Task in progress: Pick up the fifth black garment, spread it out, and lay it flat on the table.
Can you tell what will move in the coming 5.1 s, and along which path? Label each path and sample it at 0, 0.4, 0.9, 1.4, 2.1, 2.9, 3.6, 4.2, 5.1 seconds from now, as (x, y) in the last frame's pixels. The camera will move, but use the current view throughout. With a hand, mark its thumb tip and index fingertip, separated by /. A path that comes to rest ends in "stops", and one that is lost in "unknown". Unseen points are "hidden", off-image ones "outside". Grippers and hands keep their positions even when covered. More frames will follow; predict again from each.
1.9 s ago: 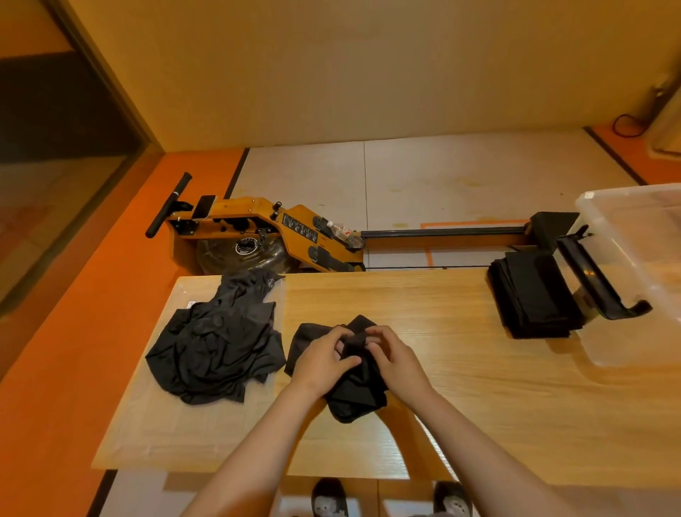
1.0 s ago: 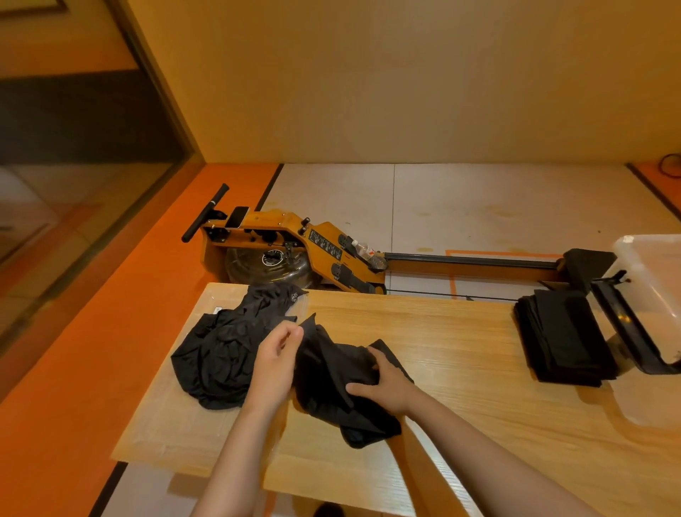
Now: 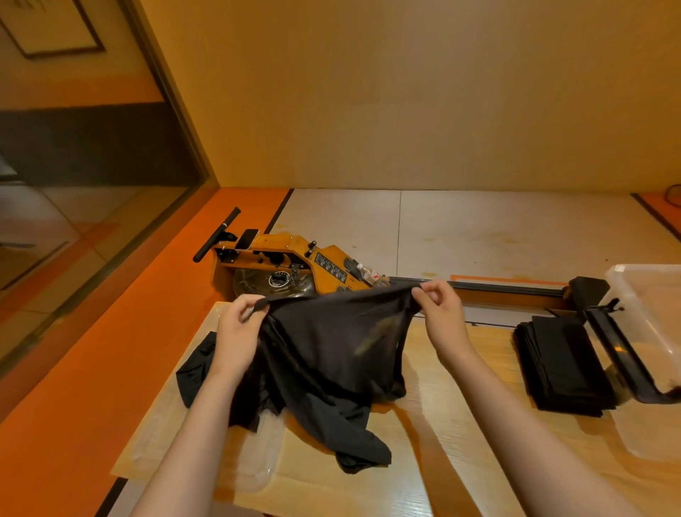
black tank top: (330, 368) (349, 267) (413, 323) (389, 322) (380, 304) (641, 219) hidden hidden (402, 359)
left hand: (267, 304)/(276, 303) (307, 203)/(309, 197) (433, 235)/(414, 240) (411, 219)/(402, 222) (320, 221)/(319, 218) (349, 15)/(348, 37) outside unknown
right hand: (416, 287)/(414, 293) (466, 157)/(466, 161) (441, 254)/(446, 245) (404, 346)/(418, 322) (441, 261)/(445, 273) outside unknown

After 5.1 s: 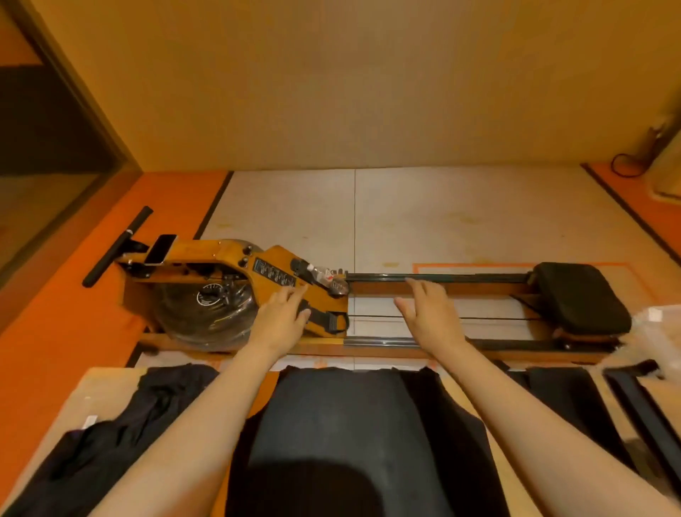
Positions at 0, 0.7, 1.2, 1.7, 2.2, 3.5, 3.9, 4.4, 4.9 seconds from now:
black tank top: (356, 458) outside outside outside outside outside outside outside outside
left hand: (306, 304)/(303, 281) (277, 516)/(258, 482) outside outside outside outside outside outside outside
right hand: (396, 296)/(408, 279) (449, 510)/(456, 480) outside outside outside outside outside outside outside

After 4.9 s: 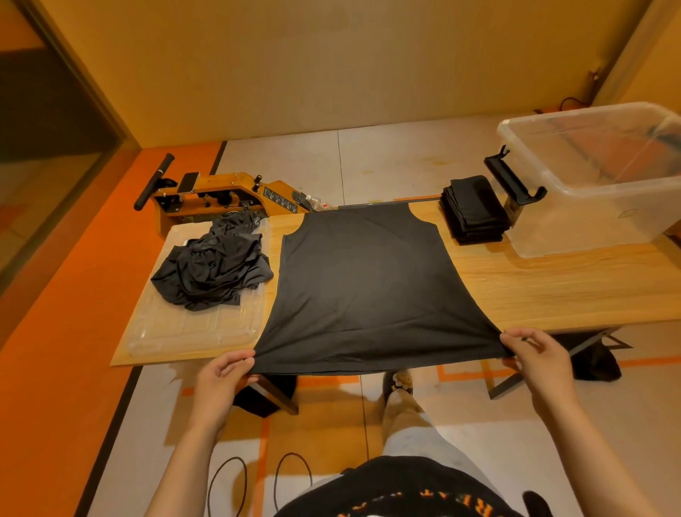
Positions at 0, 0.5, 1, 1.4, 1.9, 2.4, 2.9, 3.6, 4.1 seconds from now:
black tank top: (367, 282) (368, 274) (366, 267) (372, 289) (375, 289) (368, 268) (368, 272) (368, 298) (350, 265)
left hand: (248, 360)/(254, 351) (251, 334)/(254, 329) (235, 295)/(238, 296) (240, 307)/(243, 306) (268, 264)/(268, 271) (296, 212)/(284, 206) (330, 290)/(317, 273) (273, 385)/(299, 332) (238, 243)/(246, 240)
right hand: (504, 335)/(503, 333) (508, 314)/(504, 304) (528, 265)/(509, 270) (526, 276)/(510, 286) (484, 242)/(475, 252) (426, 194)/(436, 184) (415, 280)/(417, 264) (463, 368)/(436, 320) (444, 243)/(431, 235)

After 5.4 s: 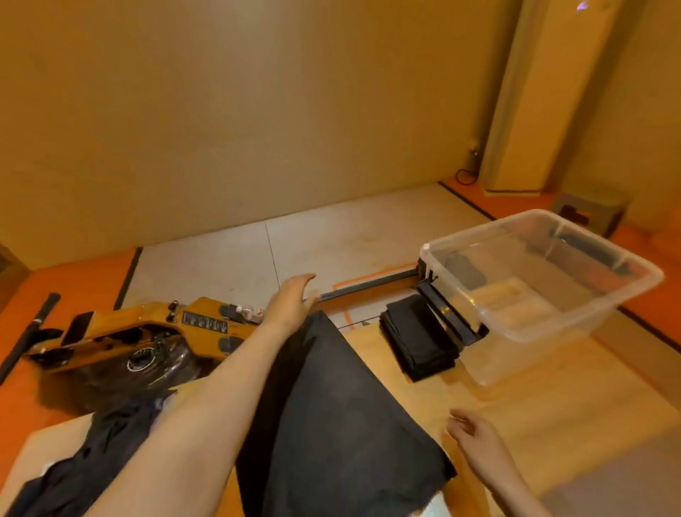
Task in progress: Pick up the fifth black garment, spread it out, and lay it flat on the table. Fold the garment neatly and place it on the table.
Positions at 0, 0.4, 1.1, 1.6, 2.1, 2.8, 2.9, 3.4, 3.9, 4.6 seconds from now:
black tank top: (335, 432) (337, 448) (328, 461) (330, 479) (323, 509) outside outside outside (301, 474) (300, 458)
left hand: (318, 294)/(312, 274) (327, 453)/(300, 422) outside outside outside outside outside outside (210, 466)/(209, 469) (214, 447)/(211, 455)
right hand: (446, 423)/(442, 412) (393, 446)/(389, 417) outside outside outside outside outside outside (362, 388)/(360, 378) (357, 388)/(358, 368)

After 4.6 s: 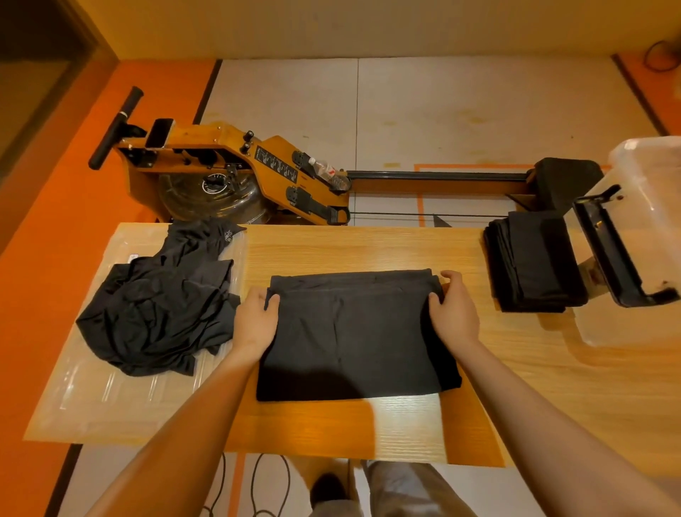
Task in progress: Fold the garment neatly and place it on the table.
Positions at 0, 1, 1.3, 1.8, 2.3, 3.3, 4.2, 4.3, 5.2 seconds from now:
black tank top: (356, 336) (352, 325) (349, 318) (378, 333) (380, 373) (381, 336) (377, 331) (374, 338) (373, 350)
left hand: (274, 294)/(269, 299) (323, 305)/(329, 271) (362, 354)/(340, 326) (372, 450)/(359, 386) (314, 490)/(353, 451) (343, 285)/(342, 288) (368, 325)/(359, 290) (364, 318)/(364, 281) (369, 392)/(360, 333)
right hand: (434, 291)/(442, 269) (409, 334)/(424, 308) (382, 354)/(375, 325) (376, 448)/(382, 384) (427, 487)/(392, 439) (431, 305)/(434, 308) (384, 329)/(391, 303) (384, 345)/(397, 316) (377, 379)/(380, 337)

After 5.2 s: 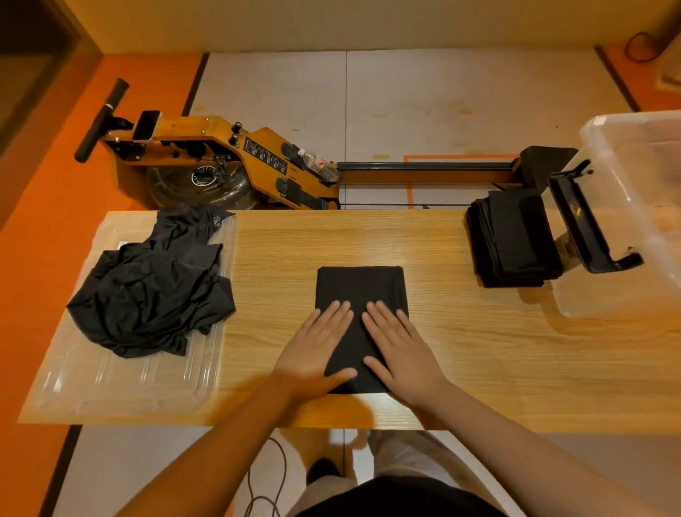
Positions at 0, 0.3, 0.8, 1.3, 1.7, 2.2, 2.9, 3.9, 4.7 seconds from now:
black tank top: (361, 325) (362, 338) (358, 381) (356, 359) (355, 347) (354, 347) (363, 318) (401, 271) (451, 242)
left hand: (357, 365)/(349, 309) (355, 425)/(342, 355) (294, 461)/(335, 415) (322, 343)/(332, 337) (316, 326)/(310, 333) (344, 341)/(338, 312) (347, 305)/(353, 294) (392, 281)/(391, 257) (438, 234)/(439, 208)
right hand: (365, 352)/(368, 313) (359, 417)/(365, 349) (399, 444)/(369, 402) (386, 351)/(384, 356) (377, 318)/(393, 319) (357, 349)/(356, 320) (383, 317)/(385, 301) (398, 299)/(409, 272) (424, 287)/(435, 265)

